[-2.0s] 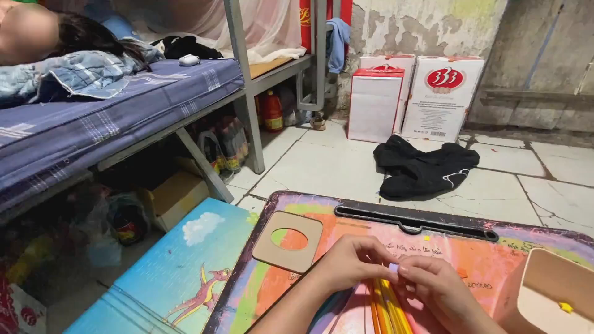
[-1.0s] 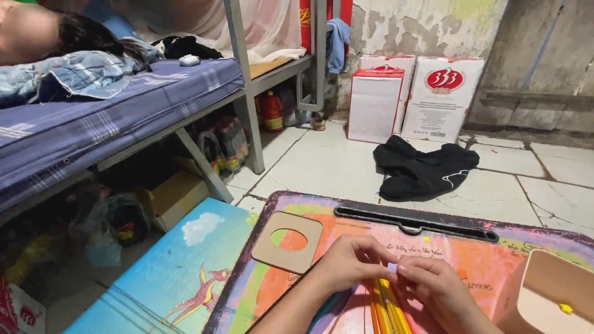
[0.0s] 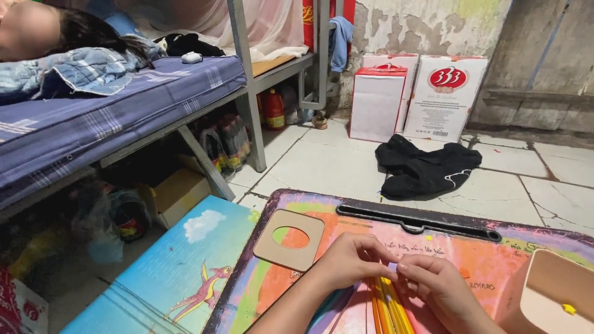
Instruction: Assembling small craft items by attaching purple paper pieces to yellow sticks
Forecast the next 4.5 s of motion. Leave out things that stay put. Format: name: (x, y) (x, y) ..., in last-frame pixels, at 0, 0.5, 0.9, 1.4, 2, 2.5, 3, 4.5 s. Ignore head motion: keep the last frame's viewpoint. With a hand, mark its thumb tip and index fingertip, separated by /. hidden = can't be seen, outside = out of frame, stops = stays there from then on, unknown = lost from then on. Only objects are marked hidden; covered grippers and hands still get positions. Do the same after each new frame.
left hand: (398, 275)/(395, 263) (395, 276)/(390, 261) (396, 272)/(395, 261) (398, 269)/(395, 260) (399, 272)/(398, 262) (399, 262)/(395, 260) (397, 258)/(393, 259) (399, 265)/(399, 256)
right hand: (397, 265)/(393, 277) (398, 265)/(395, 277) (396, 263)/(394, 282) (397, 263)/(391, 271) (399, 265)/(395, 276) (403, 258)/(393, 270) (404, 264)/(394, 256) (401, 261)/(394, 268)

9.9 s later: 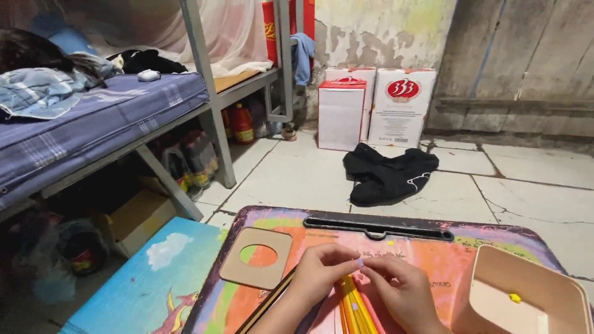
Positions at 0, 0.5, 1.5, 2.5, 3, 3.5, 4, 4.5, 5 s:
small folded purple paper star: (360, 263) (358, 261) (364, 275) (363, 270) stops
left hand: (360, 263)/(361, 258) (362, 267)/(362, 256) (363, 279)/(369, 269) (362, 271)/(362, 268) (362, 266)/(361, 262) (356, 263)/(362, 259) (354, 265)/(358, 260) stops
right hand: (365, 271)/(361, 265) (366, 270)/(361, 263) (372, 278)/(369, 281) (363, 274)/(360, 279) (364, 274)/(359, 267) (371, 271)/(364, 265) stops

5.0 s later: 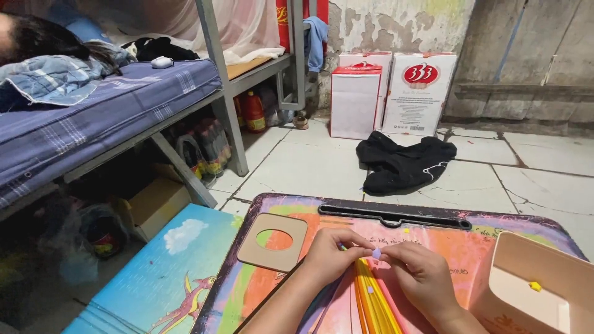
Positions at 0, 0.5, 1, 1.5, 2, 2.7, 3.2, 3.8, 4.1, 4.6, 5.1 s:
left hand: (372, 250)/(374, 248) (373, 250)/(375, 250) (374, 250)/(376, 251) (370, 249)/(376, 248) (375, 251)/(378, 249) (369, 256)/(369, 253) (373, 251)/(375, 250) (356, 235)/(357, 238) (354, 276)/(343, 272) (353, 287)/(367, 293) (393, 262)/(398, 257)
right hand: (390, 258)/(380, 254) (392, 258)/(381, 256) (393, 258)/(381, 255) (383, 255)/(377, 254) (382, 254)/(379, 256) (376, 261)/(376, 263) (378, 259)/(377, 253) (420, 242)/(409, 247) (420, 256)/(401, 245) (410, 246)/(404, 241) (419, 237)/(409, 228)

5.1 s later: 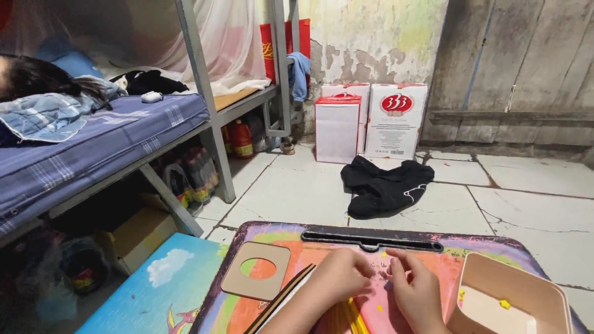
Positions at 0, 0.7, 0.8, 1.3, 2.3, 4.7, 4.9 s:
left hand: (369, 287)/(374, 281) (328, 267)/(328, 268) (333, 269)/(331, 264) (382, 269)/(384, 265) (373, 282)/(366, 277) outside (419, 311)/(424, 312)
right hand: (395, 261)/(386, 252) (376, 283)/(380, 279) (403, 259)/(395, 252) (406, 292)/(439, 264) (401, 270)/(392, 244) (456, 331)/(453, 330) (426, 303)/(422, 276)

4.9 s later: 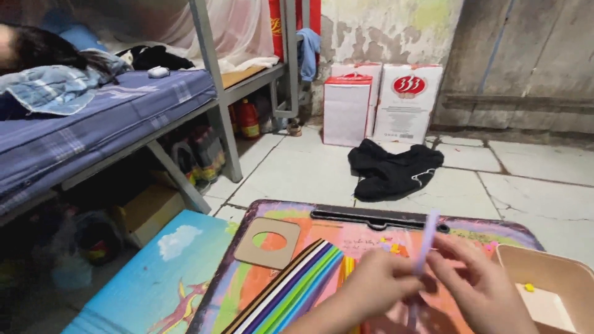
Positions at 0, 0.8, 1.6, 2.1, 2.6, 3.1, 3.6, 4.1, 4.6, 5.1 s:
long purple paper strip: (420, 260) (374, 253) (370, 287) (364, 286) (372, 281) (374, 287) (378, 290) (352, 265) (348, 260) (353, 253)
left hand: (426, 290)/(431, 291) (383, 253)/(381, 261) (374, 261)/(372, 261) (371, 258)/(373, 260) (355, 250)/(362, 245) (375, 257)/(375, 253) (371, 251)/(372, 250) (359, 247)/(356, 245) (356, 247)/(356, 246) (358, 249)/(356, 236)

